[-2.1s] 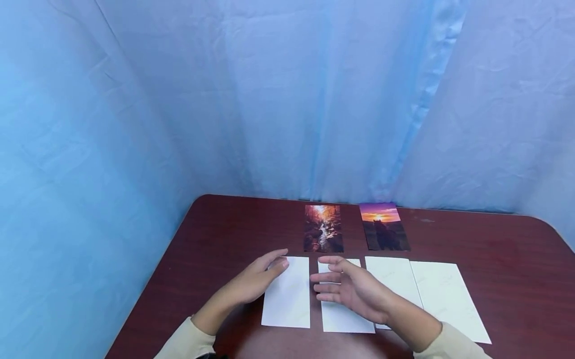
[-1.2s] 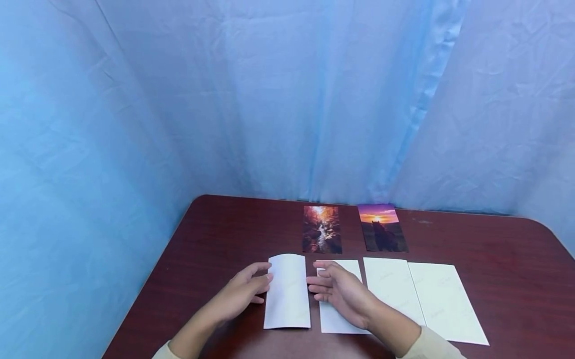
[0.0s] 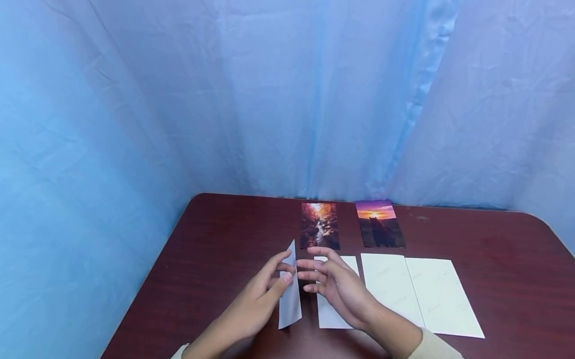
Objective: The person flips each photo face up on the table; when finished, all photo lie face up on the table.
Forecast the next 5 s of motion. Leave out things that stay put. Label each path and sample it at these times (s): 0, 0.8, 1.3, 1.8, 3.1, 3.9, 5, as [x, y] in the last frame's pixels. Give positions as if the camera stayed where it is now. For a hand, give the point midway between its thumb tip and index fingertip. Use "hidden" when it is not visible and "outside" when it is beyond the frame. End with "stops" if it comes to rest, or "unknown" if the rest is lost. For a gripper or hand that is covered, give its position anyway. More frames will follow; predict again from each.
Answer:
golden retriever photo: [289, 286] [290, 292] [284, 293] [278, 289] stops
left hand: [297, 259] [283, 263] [278, 280] [298, 283] [327, 261] [334, 254] [315, 252]
right hand: [315, 256] [296, 266] [290, 273] [353, 261] [371, 255] [376, 251] [340, 265]

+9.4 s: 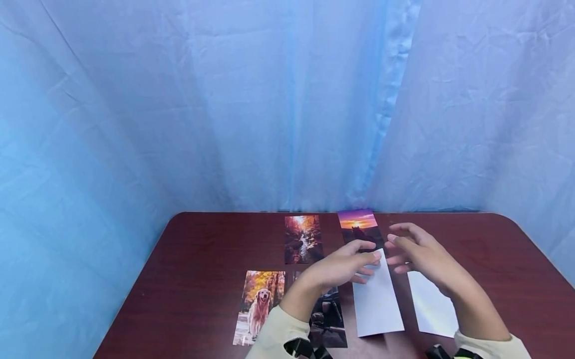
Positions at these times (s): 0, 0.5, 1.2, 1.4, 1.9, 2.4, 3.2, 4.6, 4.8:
man's portrait photo: [376, 294] [391, 295] [395, 293] [390, 294] [384, 290] [379, 295] [373, 304] stops
left hand: [382, 249] [381, 241] [368, 249] [364, 252] [358, 254] [372, 262] [399, 262] [421, 268] [425, 263]
right hand: [392, 230] [388, 230] [371, 241] [368, 241] [395, 233] [432, 241] [456, 249] [446, 234] [441, 234]

